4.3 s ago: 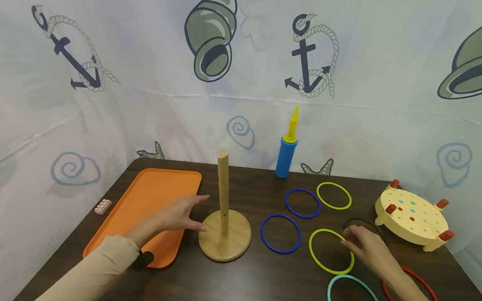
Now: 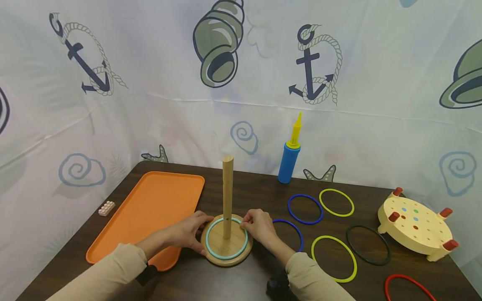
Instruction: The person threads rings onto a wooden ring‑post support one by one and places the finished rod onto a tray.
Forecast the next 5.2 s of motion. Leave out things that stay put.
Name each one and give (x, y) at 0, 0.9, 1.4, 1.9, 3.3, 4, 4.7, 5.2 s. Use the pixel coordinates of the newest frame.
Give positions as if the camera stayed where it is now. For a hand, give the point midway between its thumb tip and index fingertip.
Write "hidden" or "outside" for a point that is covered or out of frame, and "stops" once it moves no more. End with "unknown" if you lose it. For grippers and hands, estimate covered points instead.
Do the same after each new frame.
red ring: (410, 293) (410, 293) (410, 293) (410, 293) (399, 292) (338, 233) (266, 187) (235, 177)
right hand: (236, 224) (265, 223) (334, 230) (394, 261) (396, 275) (339, 213) (274, 167) (244, 160)

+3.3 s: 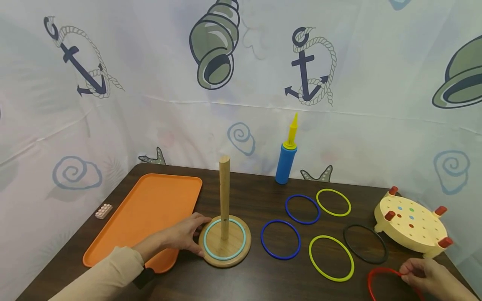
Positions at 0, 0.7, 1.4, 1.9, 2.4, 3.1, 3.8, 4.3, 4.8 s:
red ring: (395, 290) (333, 232) (262, 188) (231, 178) (228, 203) (226, 238) stops
right hand: (392, 274) (336, 213) (270, 168) (241, 161) (236, 189) (232, 220) (232, 222) (231, 223) (239, 217)

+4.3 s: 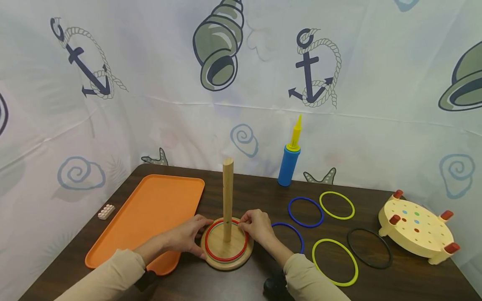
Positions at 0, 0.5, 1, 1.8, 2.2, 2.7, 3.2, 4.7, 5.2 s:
dark blue ring: (284, 242) (284, 242) (284, 242) (285, 244) (282, 246) (277, 240) (275, 201) (230, 228) (228, 236)
right hand: (233, 225) (242, 219) (272, 217) (278, 224) (278, 226) (278, 221) (281, 188) (236, 209) (234, 219)

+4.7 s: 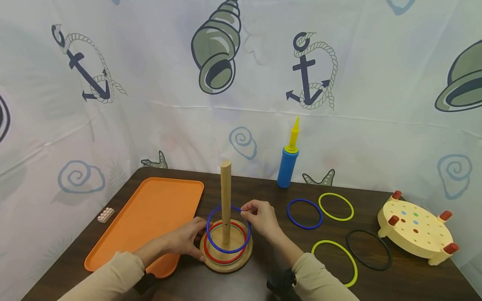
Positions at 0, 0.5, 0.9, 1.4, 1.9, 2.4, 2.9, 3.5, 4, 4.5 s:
dark blue ring: (229, 230) (227, 238) (227, 240) stops
yellow-green ring: (334, 264) (334, 264) (334, 264) (334, 264) (334, 264) (334, 264) (334, 264) (334, 264) (313, 263) (304, 260)
right hand: (235, 211) (233, 221) (232, 223) (232, 223) (234, 221) (258, 220) (300, 224) (315, 239) (309, 243) (303, 239)

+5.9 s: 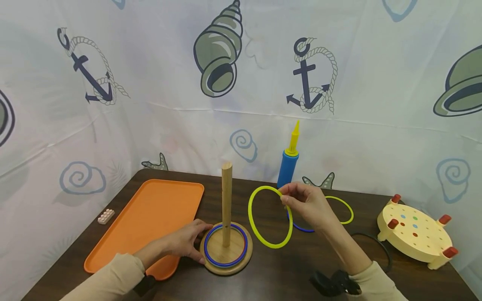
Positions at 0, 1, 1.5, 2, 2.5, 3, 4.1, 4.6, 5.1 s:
yellow-green ring: (270, 217) (230, 193) (230, 225) (227, 244) stops
right hand: (274, 196) (239, 176) (235, 207) (231, 222) (230, 224) (229, 224) (263, 217) (330, 229) (382, 250)

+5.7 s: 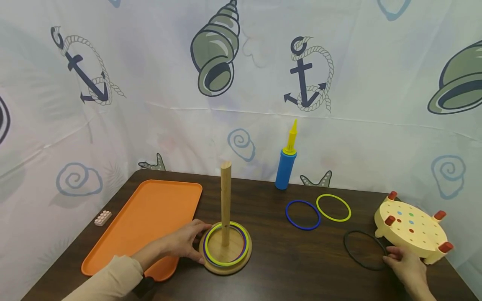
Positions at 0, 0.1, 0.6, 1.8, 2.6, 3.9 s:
black ring: (366, 250) (365, 252) (361, 257) (321, 232) (279, 196) (228, 192)
right hand: (379, 252) (378, 253) (372, 252) (330, 221) (288, 183) (240, 180)

